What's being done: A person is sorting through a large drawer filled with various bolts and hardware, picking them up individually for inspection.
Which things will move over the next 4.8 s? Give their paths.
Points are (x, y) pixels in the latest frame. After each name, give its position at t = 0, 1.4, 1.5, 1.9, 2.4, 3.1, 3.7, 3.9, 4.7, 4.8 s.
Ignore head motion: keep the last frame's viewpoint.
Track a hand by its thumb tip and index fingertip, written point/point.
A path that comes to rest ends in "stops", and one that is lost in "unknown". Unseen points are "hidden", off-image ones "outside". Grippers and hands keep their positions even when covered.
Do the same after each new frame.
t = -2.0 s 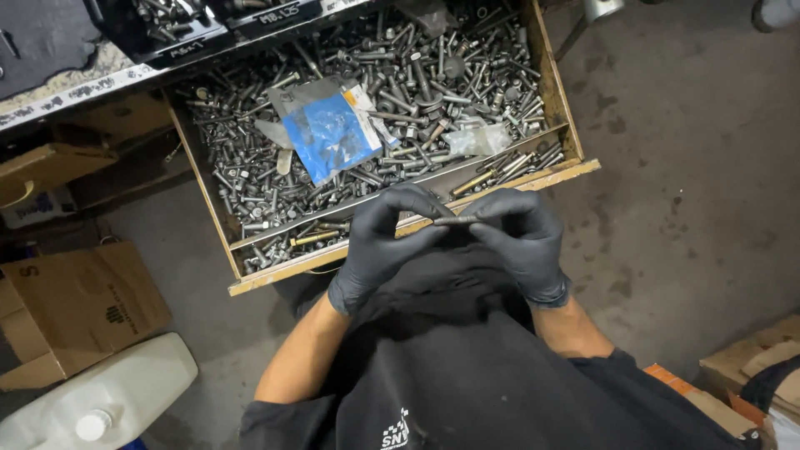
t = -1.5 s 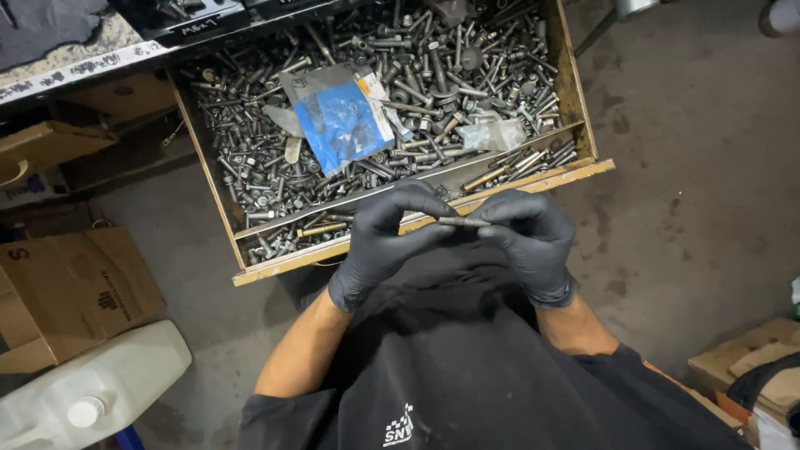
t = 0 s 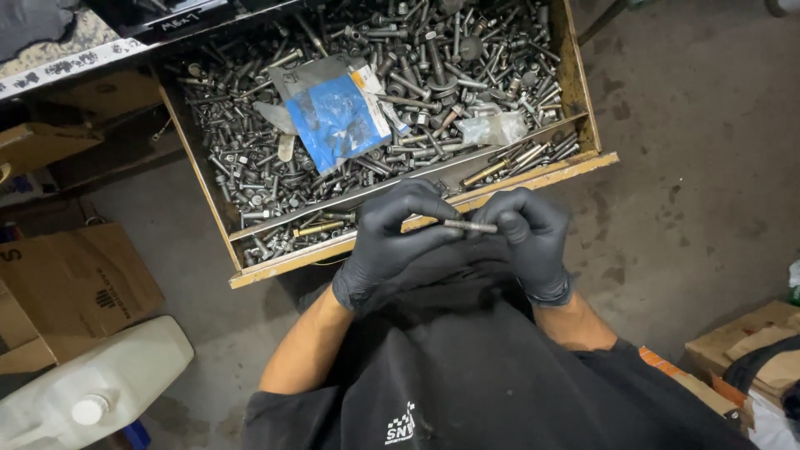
left hand: (466, 231)/(456, 219) (463, 235)/(454, 219) (461, 230)/(452, 218) (449, 214)/(441, 214) (462, 215)/(454, 208) outside (467, 190)/(474, 176) (491, 178)/(495, 165) (344, 247)/(343, 231) (403, 237)/(393, 207)
right hand: (497, 204)/(479, 222) (484, 211)/(482, 232) (482, 217)/(478, 234) (476, 222)/(472, 222) (487, 207)/(481, 213) (498, 141)/(480, 124) (566, 110)/(545, 91) (573, 118)/(549, 96) (588, 119)/(564, 101) (591, 118)/(569, 98)

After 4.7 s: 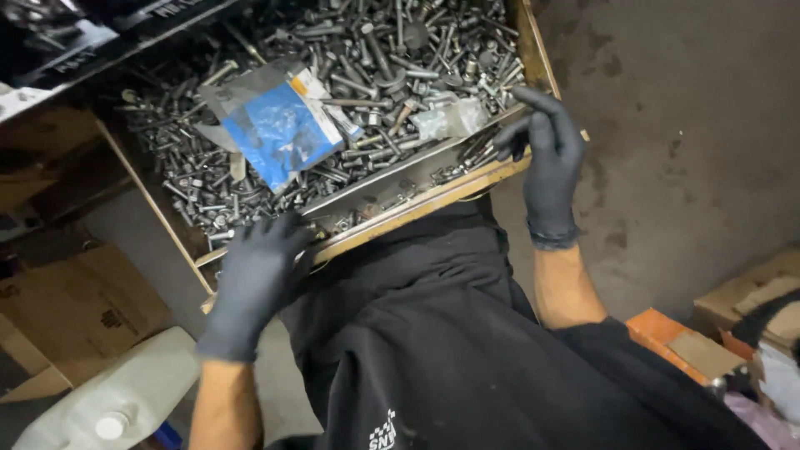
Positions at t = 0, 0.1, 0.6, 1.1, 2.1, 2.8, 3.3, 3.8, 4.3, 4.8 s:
short flanged bolt: hidden hidden hidden hidden hidden (458, 171) (463, 250) (459, 263) stops
left hand: (312, 259)/(310, 242) (372, 242)/(360, 211) (445, 171)/(444, 169) (233, 123)/(219, 120) (476, 145)/(483, 135) (471, 181)/(469, 143) (460, 274)/(451, 249) (458, 291)/(439, 261) (448, 294)/(439, 278) (450, 290)/(442, 266)
right hand: (540, 110)/(516, 90) (543, 108)/(521, 85) (549, 121)/(528, 101) (511, 130)/(491, 110) (565, 107)/(544, 84) (536, 159)/(529, 129) (467, 253)/(487, 223) (468, 254)/(488, 237) (470, 259)/(484, 239) (475, 257)/(480, 242)

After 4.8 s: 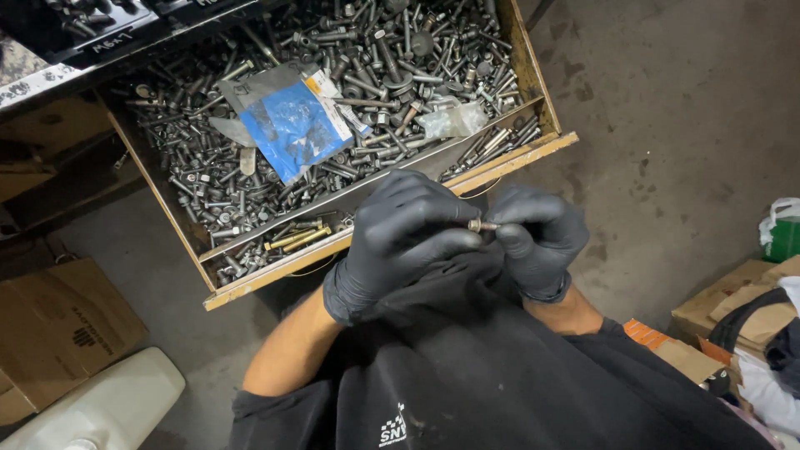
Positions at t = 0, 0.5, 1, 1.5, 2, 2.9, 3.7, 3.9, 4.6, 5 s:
short flanged bolt: (481, 226) (481, 224) (487, 213) (477, 221) (481, 223) (481, 222) (479, 220) (468, 184) hidden hidden
left hand: (486, 241)/(479, 219) (486, 238)/(482, 210) (488, 216)/(490, 193) (477, 223)/(471, 209) (477, 226)/(479, 213) (482, 229)/(483, 200) (487, 230)/(475, 207) (476, 183)/(464, 160) (413, 72)/(417, 57) (468, 151)/(480, 138)
right hand: (498, 224)/(499, 214) (494, 216)/(497, 216) (478, 223)/(486, 205) (472, 229)/(480, 212) (478, 229)/(484, 212) (479, 228)/(486, 209) (480, 230)/(483, 210) (497, 199)/(493, 180) (547, 109)/(522, 106) (547, 109)/(521, 105)

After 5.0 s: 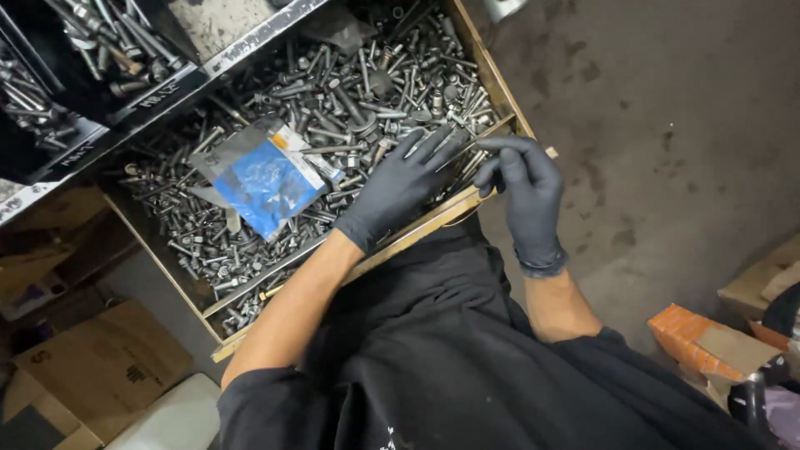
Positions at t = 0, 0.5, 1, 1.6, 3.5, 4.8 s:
left hand: (445, 183)/(455, 169) (459, 177)/(465, 166) (430, 190)/(432, 186) (411, 212)/(405, 202) outside (430, 193)/(438, 179)
right hand: (506, 146)/(482, 142) (512, 148)/(487, 142) (508, 159)/(484, 155) (488, 167)/(466, 164) (452, 178)/(440, 147) (499, 142)/(479, 129)

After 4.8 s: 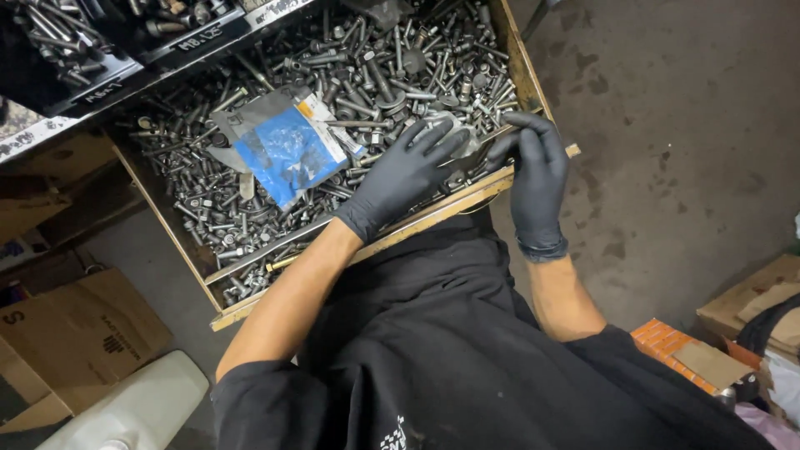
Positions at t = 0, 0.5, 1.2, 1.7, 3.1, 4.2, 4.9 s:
small silver bolt: hidden hidden (462, 238) (457, 257) hidden hidden hidden
left hand: (446, 180)/(456, 166) (449, 184)/(454, 172) (462, 254)/(448, 237) (442, 276)/(432, 268) (416, 200)/(423, 193) (433, 193)/(450, 168) (461, 199)/(455, 175)
right hand: (527, 131)/(507, 117) (525, 135)/(504, 121) (466, 240)/(473, 215) (460, 252)/(467, 224) (544, 146)/(532, 128) (528, 130)/(513, 116) (514, 140)/(500, 125)

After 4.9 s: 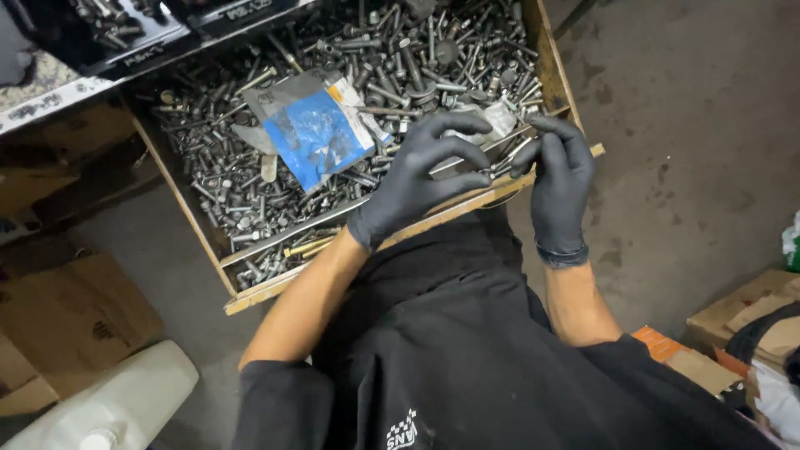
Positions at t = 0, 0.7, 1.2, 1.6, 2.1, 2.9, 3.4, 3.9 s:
small silver bolt: (488, 175) (468, 269) hidden hidden hidden hidden hidden hidden
left hand: (496, 188)/(494, 163) (471, 291)/(474, 260) (146, 6)/outside (448, 172)/(456, 156) (434, 198)/(457, 169) (459, 187)/(487, 156) (455, 189)/(461, 163) (456, 185)/(459, 173)
right hand: (547, 134)/(533, 119) (541, 169)/(518, 155) (546, 152)/(525, 138) (587, 112)/(562, 98) (585, 118)/(565, 105) (563, 112)/(545, 98) (482, 158)/(484, 149) (479, 176)/(484, 166)

